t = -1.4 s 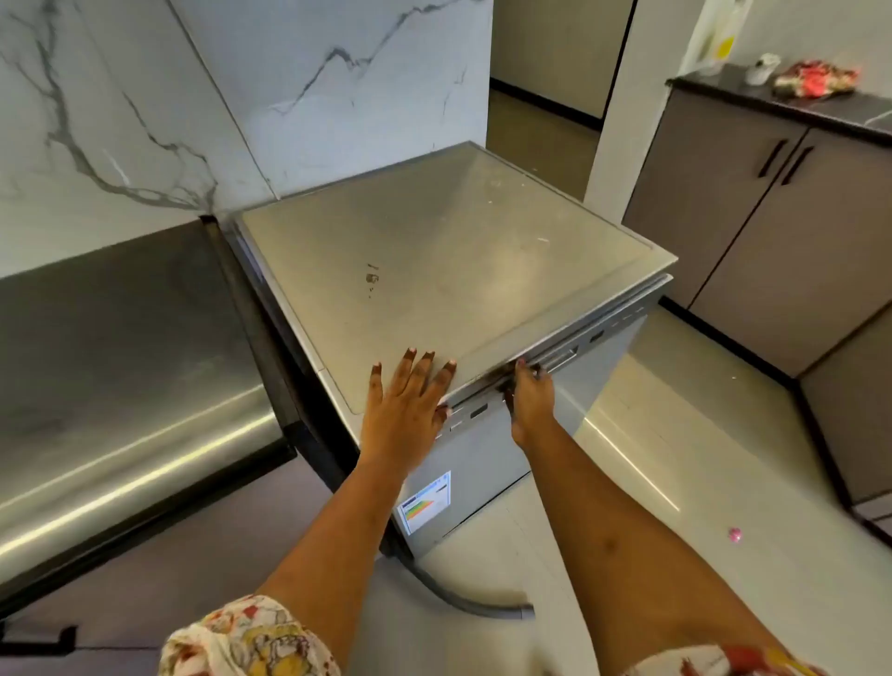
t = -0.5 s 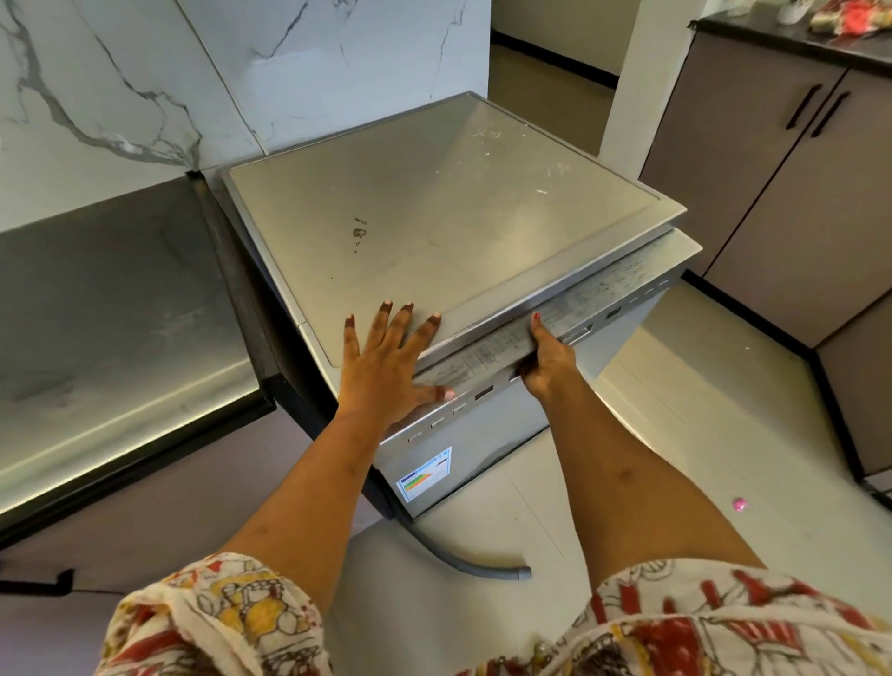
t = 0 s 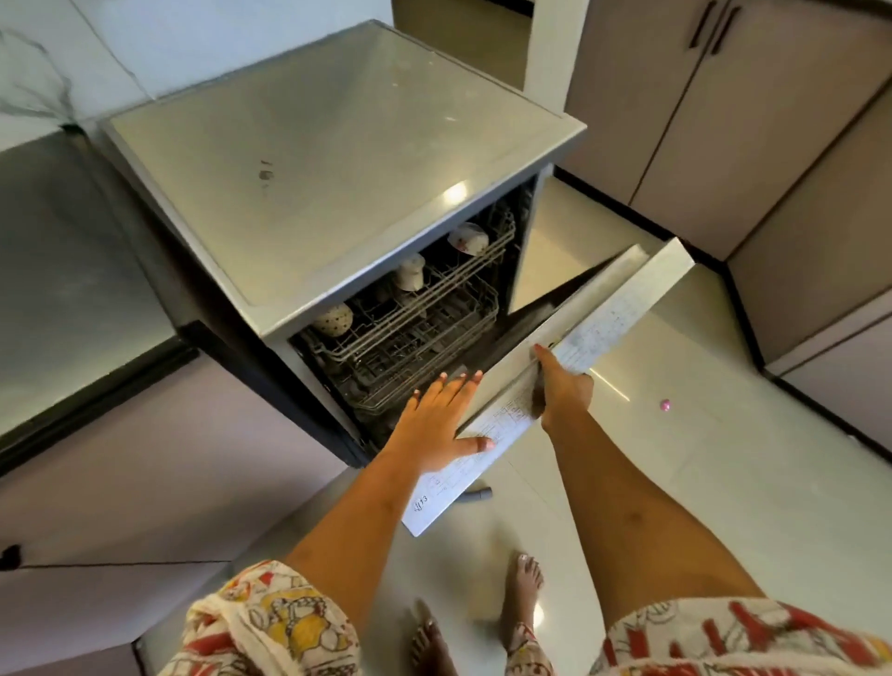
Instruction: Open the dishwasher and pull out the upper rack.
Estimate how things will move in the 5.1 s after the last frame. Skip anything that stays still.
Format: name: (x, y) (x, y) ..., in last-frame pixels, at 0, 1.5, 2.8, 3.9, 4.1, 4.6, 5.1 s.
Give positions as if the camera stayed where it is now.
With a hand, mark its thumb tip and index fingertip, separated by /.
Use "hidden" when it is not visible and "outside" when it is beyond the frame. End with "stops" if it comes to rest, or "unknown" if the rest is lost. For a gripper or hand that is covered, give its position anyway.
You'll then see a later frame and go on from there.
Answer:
stainless steel dishwasher door: (523, 369) (532, 471) (519, 486) stops
grey wire upper rack: (397, 300) (397, 300) (397, 300) (397, 300) (397, 300) (415, 325) (424, 311)
left hand: (493, 441)/(476, 369) (592, 580)/(594, 538) (566, 540)/(572, 506) (398, 347)/(387, 308) (380, 341)/(366, 311) (382, 334)/(376, 331) (427, 395)/(436, 383)
right hand: (532, 345)/(557, 368) (635, 559)/(618, 513) (595, 561)/(583, 521) (461, 341)/(434, 298) (420, 319)/(405, 282) (414, 317)/(406, 303) (466, 369)/(458, 362)

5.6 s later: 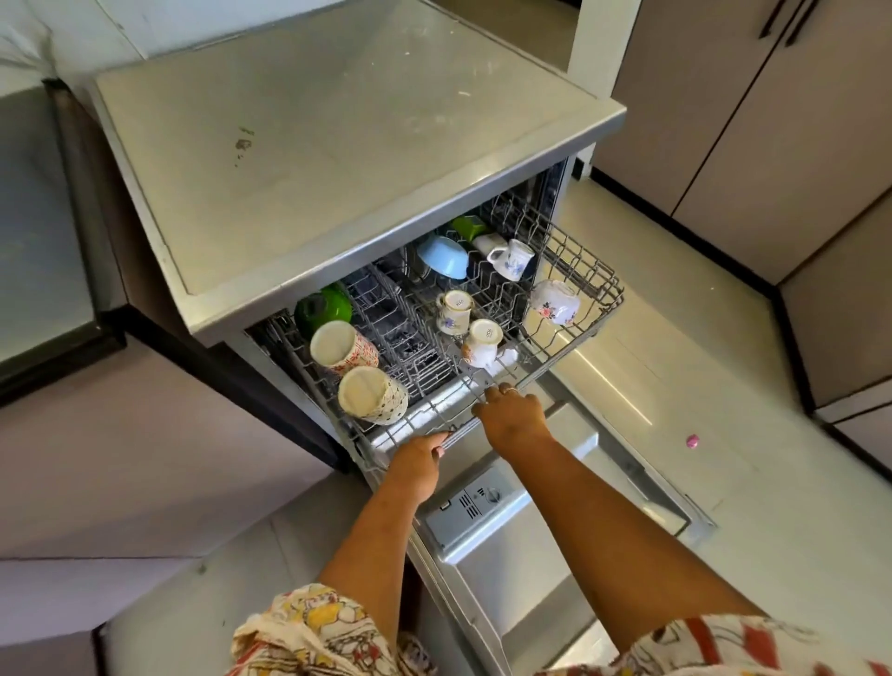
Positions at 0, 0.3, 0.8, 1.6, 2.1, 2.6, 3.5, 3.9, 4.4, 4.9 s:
grey wire upper rack: (425, 328) (429, 323) (426, 320) (439, 329) (446, 332) (459, 349) (483, 382) (482, 381) (490, 408) (490, 408)
left hand: (432, 448)/(447, 426) (444, 440)/(450, 433) (452, 438)/(455, 436) (470, 458)/(473, 452) (477, 466)/(480, 457) (493, 490)/(497, 484) (528, 551)/(526, 538) (523, 560)/(520, 539) (495, 534)/(484, 486) (100, 395)/(95, 340)
right hand: (496, 426)/(476, 403) (507, 414)/(485, 398) (506, 415)/(490, 399) (527, 436)/(514, 419) (535, 444)/(524, 428) (546, 464)/(533, 444) (585, 520)/(568, 495) (592, 537)/(566, 498) (594, 523)/(551, 468) (214, 389)/(157, 330)

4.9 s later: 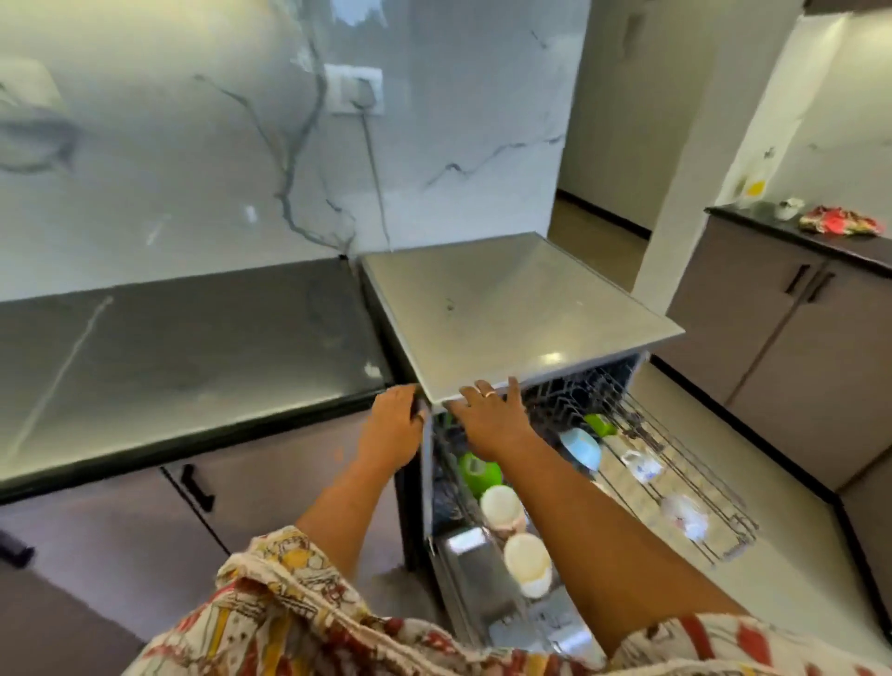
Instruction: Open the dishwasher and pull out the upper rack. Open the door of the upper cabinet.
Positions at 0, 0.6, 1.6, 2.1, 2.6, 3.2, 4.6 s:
left hand: (417, 416)/(411, 391) outside outside outside outside unknown
right hand: (471, 425)/(446, 392) (54, 136)/outside outside outside outside outside outside

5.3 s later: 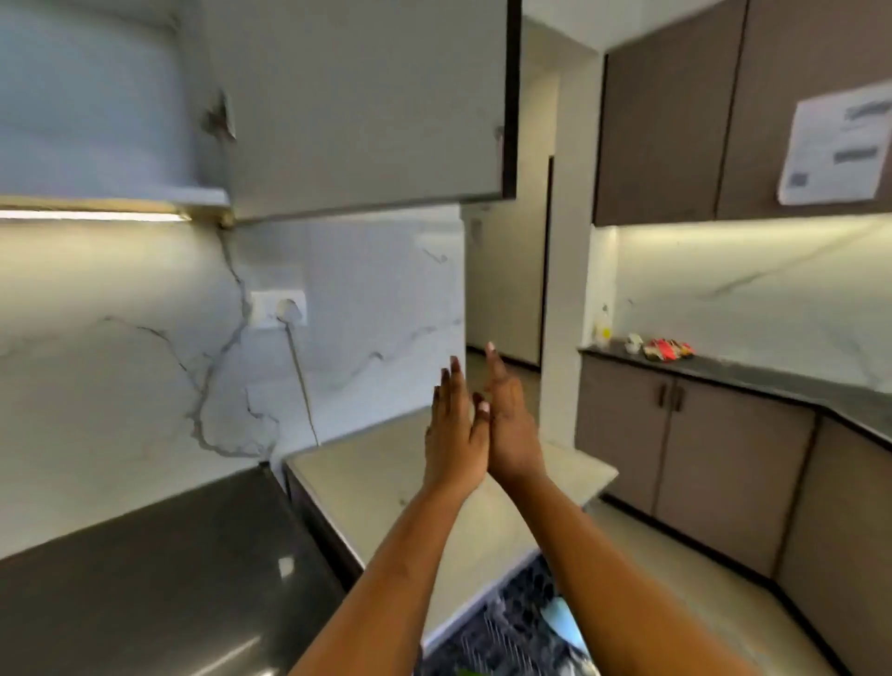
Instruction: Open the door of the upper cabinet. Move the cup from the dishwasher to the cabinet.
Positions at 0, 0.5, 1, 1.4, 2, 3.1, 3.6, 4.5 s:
red floral mug: hidden outside outside outside outside (123, 425) outside outside
cream mug with black lattice pattern: hidden outside outside outside outside (230, 423) (72, 162) outside
left hand: (485, 395)/(453, 354) (506, 663)/(509, 645) outside outside outside (134, 453)/(88, 375) outside outside
right hand: (477, 393)/(490, 346) (591, 671)/(599, 621) outside outside outside (240, 446)/(287, 371) (74, 184)/(132, 107) outside

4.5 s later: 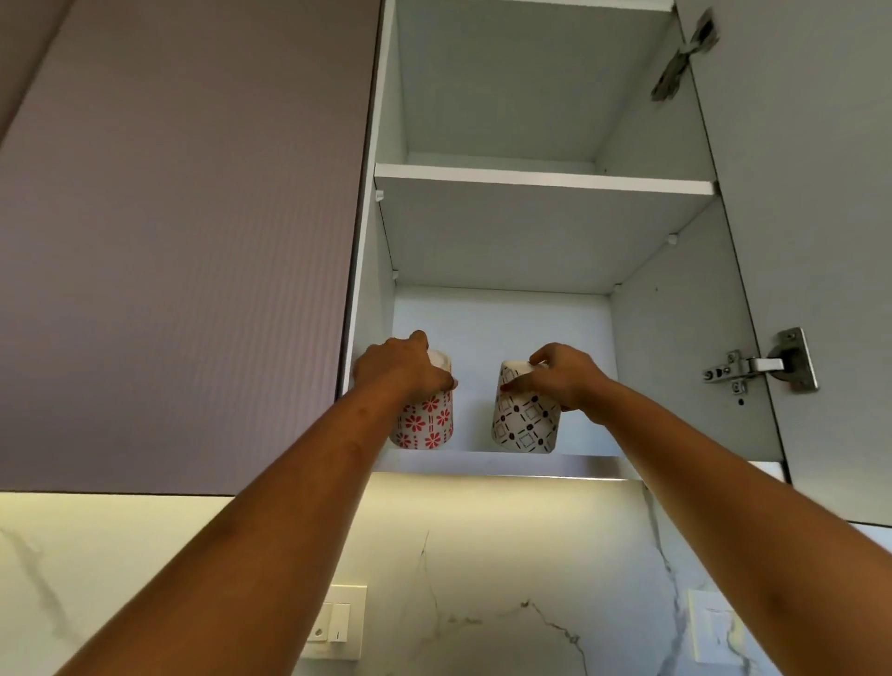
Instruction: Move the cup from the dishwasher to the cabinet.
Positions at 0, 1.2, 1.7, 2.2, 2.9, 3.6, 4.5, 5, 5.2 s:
cream mug with black lattice pattern: (527, 410) (479, 419) (473, 419) (469, 418) (483, 421) stops
left hand: (455, 380)/(422, 351) (413, 420)/(420, 382) (414, 419)/(415, 398) (416, 423)/(408, 405) (683, 510)/(681, 476) unknown
right hand: (505, 381)/(532, 359) (506, 416)/(474, 369) (506, 411)/(484, 386) (501, 417)/(481, 372) (685, 533)/(668, 452) unknown

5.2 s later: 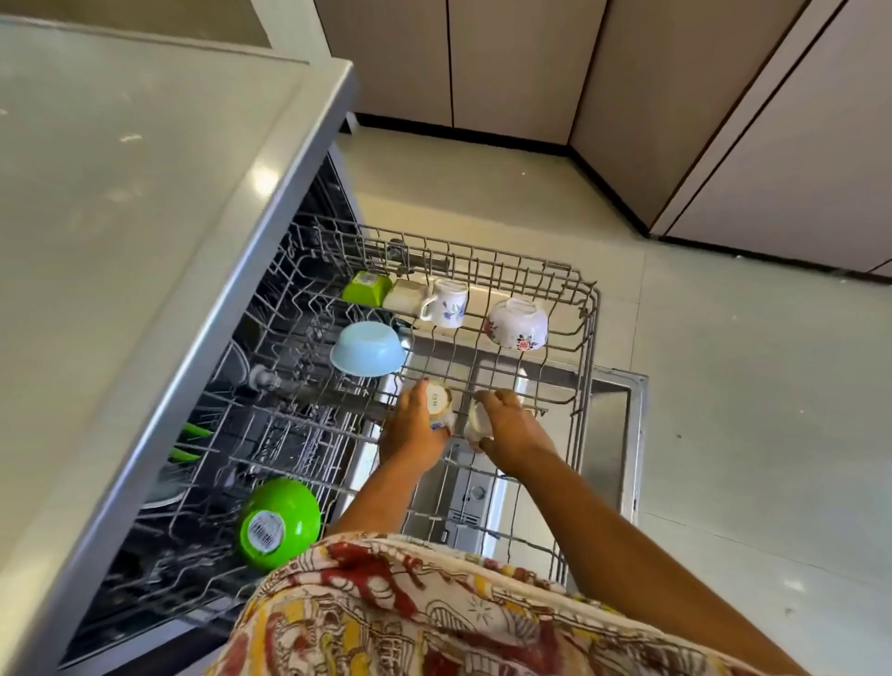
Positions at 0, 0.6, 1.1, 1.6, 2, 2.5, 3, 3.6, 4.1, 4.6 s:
small cup with blue flowers: (436, 406) (447, 413) (349, 491) outside hidden hidden hidden hidden hidden hidden
small cup with orange flowers: (481, 420) (490, 428) (448, 460) outside hidden hidden hidden hidden hidden hidden
left hand: (448, 430)/(426, 383) (453, 428)/(427, 387) (348, 489)/(316, 493) outside unknown
right hand: (475, 446)/(476, 391) (477, 445)/(495, 398) (435, 447)/(467, 431) (349, 670)/outside unknown

